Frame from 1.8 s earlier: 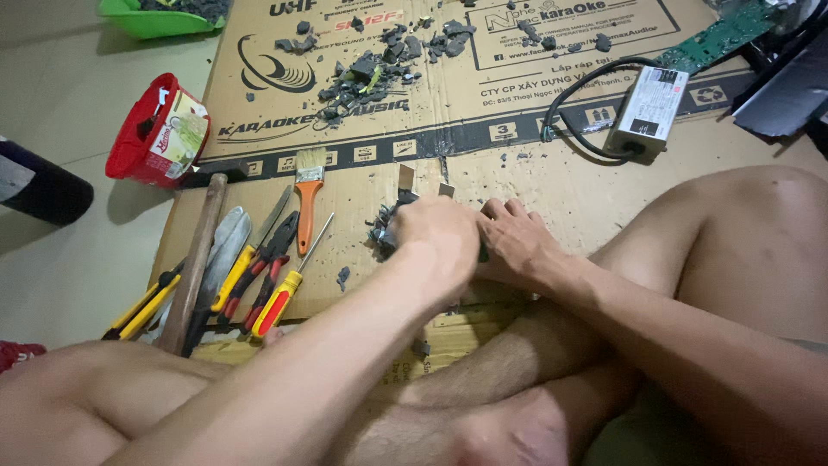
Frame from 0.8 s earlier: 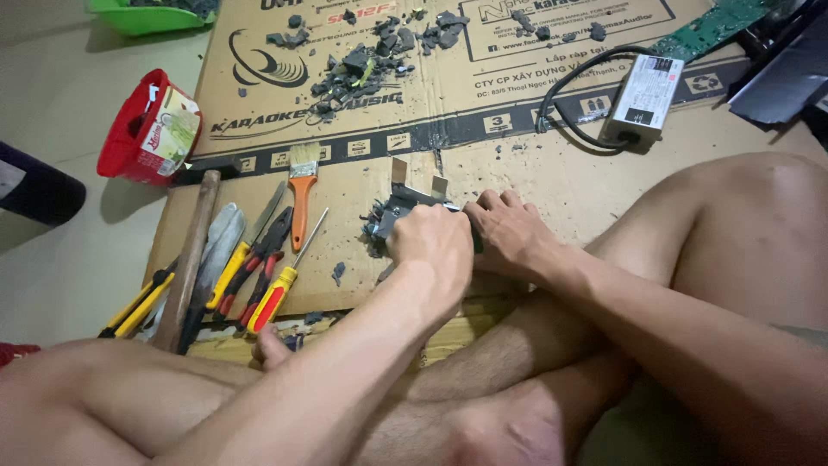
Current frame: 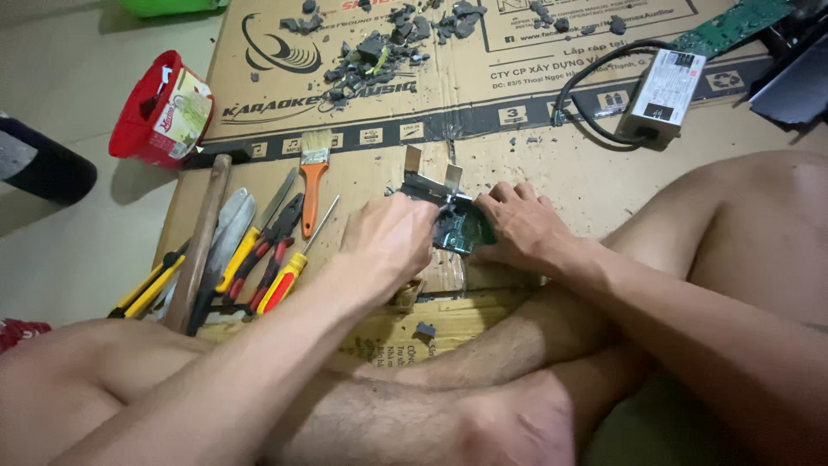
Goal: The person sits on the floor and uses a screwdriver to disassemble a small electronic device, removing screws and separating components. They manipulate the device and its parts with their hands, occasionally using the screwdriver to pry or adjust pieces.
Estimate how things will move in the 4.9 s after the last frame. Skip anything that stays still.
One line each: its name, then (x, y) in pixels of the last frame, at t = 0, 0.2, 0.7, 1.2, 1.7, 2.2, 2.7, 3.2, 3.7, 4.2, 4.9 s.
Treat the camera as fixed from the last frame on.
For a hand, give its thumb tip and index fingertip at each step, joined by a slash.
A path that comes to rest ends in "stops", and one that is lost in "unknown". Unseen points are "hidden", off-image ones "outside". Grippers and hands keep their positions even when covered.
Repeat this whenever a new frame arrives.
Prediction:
green circuit board with metal tabs: (448, 217) (456, 220) (463, 221) (393, 206) (465, 219) (451, 211) (448, 209) (436, 219) (435, 198) (439, 207) (468, 219)
small amber-handled screwdriver: hidden hidden hidden hidden hidden hidden hidden (417, 237) (355, 275) (373, 250) hidden
left hand: (415, 240)/(414, 246) (425, 227)/(427, 234) (424, 219)/(432, 225) (451, 215)/(453, 223) (428, 225)/(433, 232) (425, 246)/(430, 258) (444, 239)/(445, 242) (426, 260)/(427, 252) (363, 291)/(366, 277) (379, 269)/(380, 258) (433, 218)/(431, 221)
right hand: (473, 257)/(481, 212) (473, 258)/(480, 212) (473, 256)/(481, 213) (470, 259)/(481, 217) (477, 255)/(482, 212) (480, 253)/(483, 213) (472, 258)/(480, 211) (467, 259)/(474, 195) (462, 223)/(481, 214) (457, 233)/(480, 213) (457, 246)/(480, 205)

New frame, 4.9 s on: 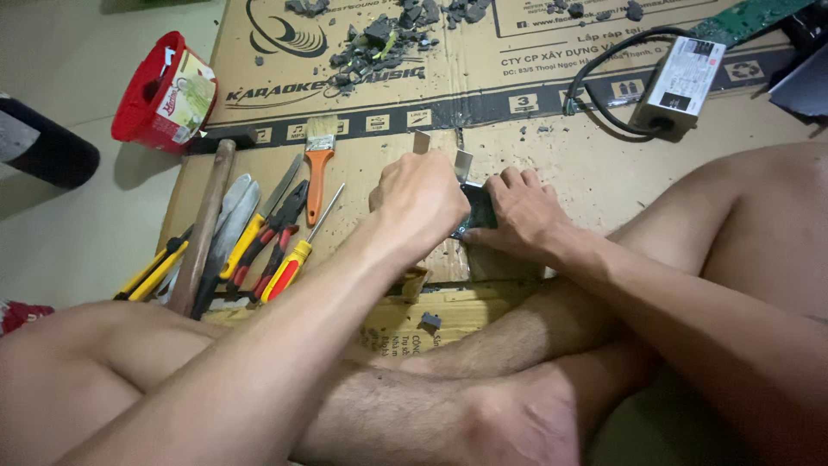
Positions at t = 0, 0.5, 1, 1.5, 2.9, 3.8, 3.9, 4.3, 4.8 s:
green circuit board with metal tabs: (476, 207) (417, 190) (457, 204) (455, 205) (463, 202) (468, 206) (469, 206) (469, 202) (456, 198)
left hand: (442, 205)/(439, 208) (494, 203)/(487, 205) (447, 204)/(450, 212) (439, 220)/(427, 227) (439, 232)/(435, 232) (435, 236)/(435, 234) (433, 226)/(433, 231) (448, 223)/(438, 224) (448, 217)/(443, 226)
right hand: (464, 235)/(488, 193) (480, 225)/(488, 195) (467, 239)/(490, 198) (466, 244)/(490, 202) (467, 242)/(489, 200) (472, 245)/(488, 201) (470, 245)/(487, 198) (474, 243)/(489, 202) (478, 245)/(488, 201)

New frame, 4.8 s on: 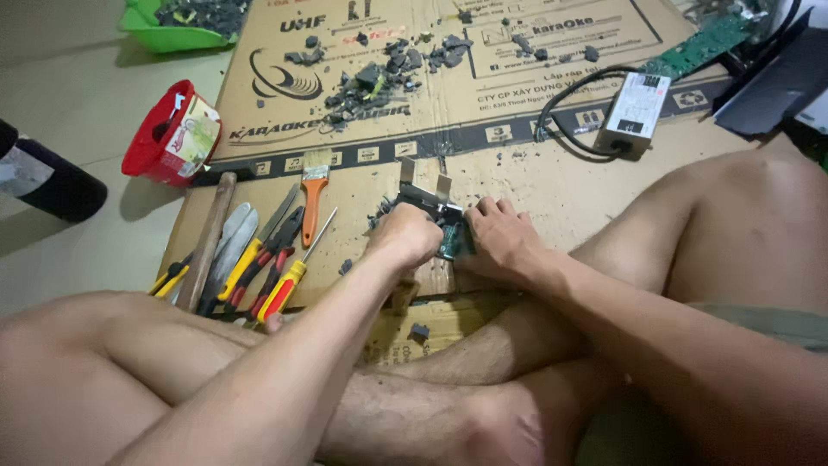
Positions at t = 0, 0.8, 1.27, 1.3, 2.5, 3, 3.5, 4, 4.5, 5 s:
green circuit board with metal tabs: (440, 219) (427, 216) (424, 199) (425, 198) (422, 225) (432, 227) (417, 229) (416, 240) (430, 232) (430, 228)
small amber-handled screwdriver: hidden hidden (322, 293) (322, 293) (345, 268) (382, 235) (373, 249) (390, 247) (410, 233) (418, 228)
left hand: (430, 232)/(427, 242) (377, 243)/(390, 251) (309, 255)/(284, 268) (303, 257)/(278, 269) (341, 296)/(330, 281) (383, 253)/(382, 258) (381, 275)/(376, 277) (399, 265)/(399, 266) (413, 252)/(414, 247) (415, 246)/(419, 246)
right hand: (462, 261)/(470, 221) (466, 248)/(470, 233) (461, 221)/(475, 220) (460, 217)/(475, 218) (459, 246)/(443, 205) (453, 263)/(482, 225) (422, 258)/(466, 246) (416, 197)/(440, 221) (455, 211)/(463, 233) (442, 217)/(448, 241)

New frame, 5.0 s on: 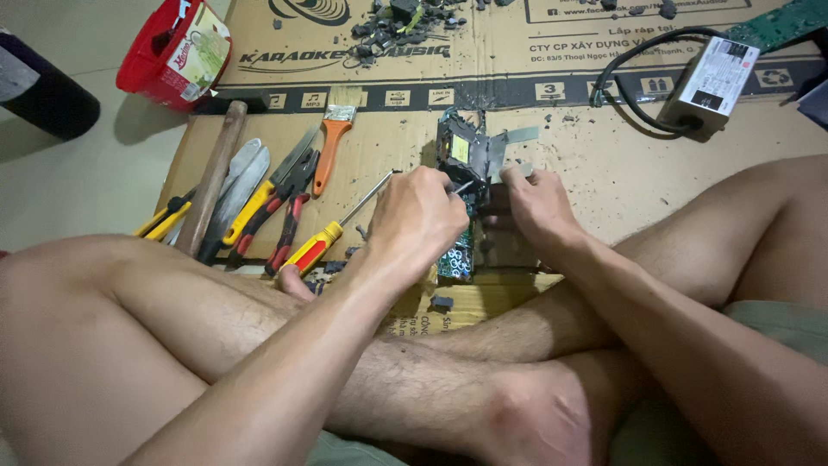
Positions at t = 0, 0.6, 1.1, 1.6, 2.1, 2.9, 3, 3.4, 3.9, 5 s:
green circuit board with metal tabs: (466, 192) (474, 175) (475, 180) (473, 186) (477, 180) (471, 163) (470, 159) (471, 172) (463, 226) (486, 164)
small amber-handled screwdriver: (458, 190) hidden hidden (471, 187) hidden hidden hidden (475, 188) hidden hidden
left hand: (452, 211)/(453, 211) (476, 216)/(470, 211) (467, 220)/(454, 217) (467, 211)/(458, 215) (467, 208)/(456, 208) (464, 224)/(458, 224) (454, 210)/(457, 213) (467, 217)/(464, 219) (473, 190)/(472, 192) (485, 195)/(468, 194)
right hand: (484, 181)/(483, 208) (496, 183)/(495, 209) (493, 176)/(489, 199) (486, 182)/(492, 203) (488, 183)/(491, 206) (482, 180)/(489, 207) (481, 184)/(487, 213) (488, 181)/(483, 205) (506, 172)/(496, 184) (503, 174)/(501, 184)

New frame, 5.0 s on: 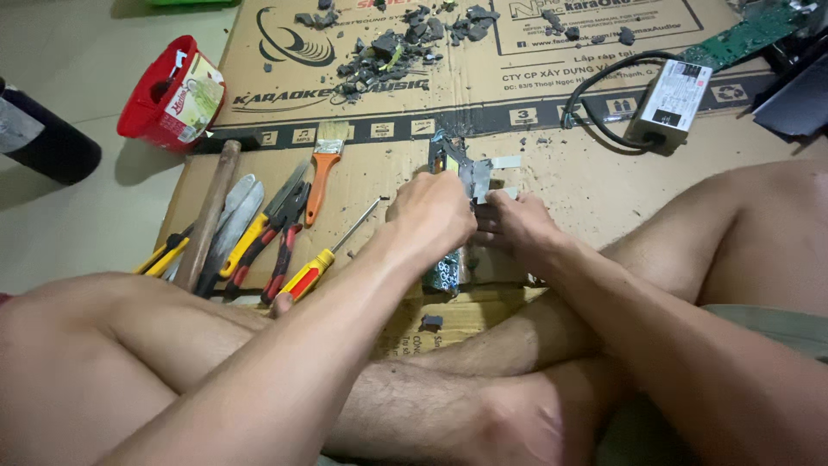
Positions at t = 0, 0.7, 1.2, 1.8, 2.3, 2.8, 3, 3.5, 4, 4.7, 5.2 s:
green circuit board with metal tabs: (466, 188) (462, 194) (458, 169) (452, 216) (450, 219) (462, 200) (460, 201) (459, 195) (454, 207) (460, 203) (461, 204)
small amber-handled screwdriver: hidden hidden hidden (445, 195) hidden hidden hidden hidden hidden (296, 248) (296, 248)
yellow and red screwdriver: (322, 259) (322, 259) (322, 259) (322, 259) (322, 259) (322, 259) (322, 259) (322, 259) (328, 257) (335, 254) (346, 229)
left hand: (463, 217)/(449, 217) (462, 223)/(444, 220) (469, 222)/(464, 222) (451, 195)/(441, 213) (445, 199)/(437, 217) (458, 219)/(452, 225) (454, 227)/(444, 228) (457, 229)/(442, 227) (385, 193)/(391, 210) (334, 278)/(326, 274) (354, 261)/(338, 231)
right hand: (481, 196)/(481, 205) (483, 199)/(482, 205) (483, 203)/(480, 214) (489, 198)/(489, 208) (484, 195)/(488, 206) (492, 200)/(495, 208) (486, 195)/(493, 203) (482, 197)/(485, 205) (488, 192)/(492, 205) (491, 200)/(507, 222) (426, 225)/(463, 228)

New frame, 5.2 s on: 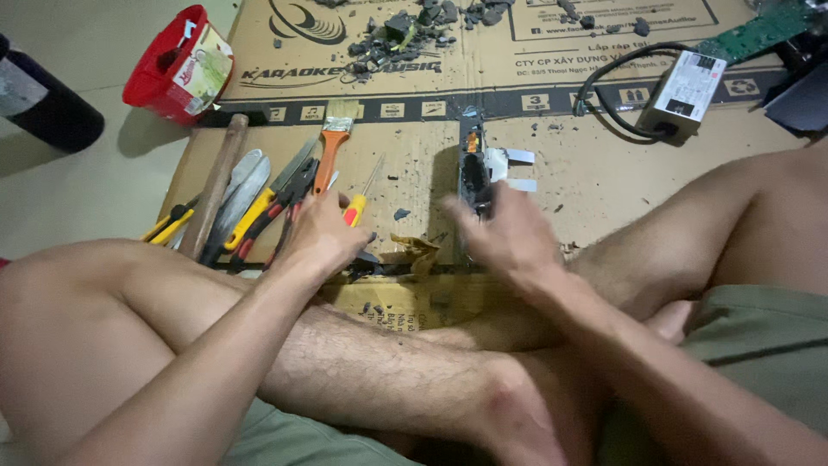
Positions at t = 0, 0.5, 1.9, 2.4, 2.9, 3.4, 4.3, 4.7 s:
green circuit board with metal tabs: (475, 181) (454, 181) (461, 179) (459, 180) (471, 165) (458, 177) (463, 182) (463, 182)
yellow and red screwdriver: (356, 205) (358, 99) (448, 150) (446, 153) (461, 158) (466, 104) (449, 103) (445, 113)
left hand: (363, 237)/(347, 207) (321, 48)/(314, 65) (442, 132)/(438, 121) (439, 139)/(419, 124) (446, 141)/(447, 146) (459, 101)/(473, 103) (449, 87)/(437, 101) (453, 74)/(446, 80)
right hand: (440, 200)/(475, 207) (488, 230)/(468, 201) (459, 202)/(473, 214) (458, 221)/(468, 213) (452, 170)/(479, 142) (455, 150)/(458, 157) (430, 135)/(440, 129) (428, 132)/(432, 109)

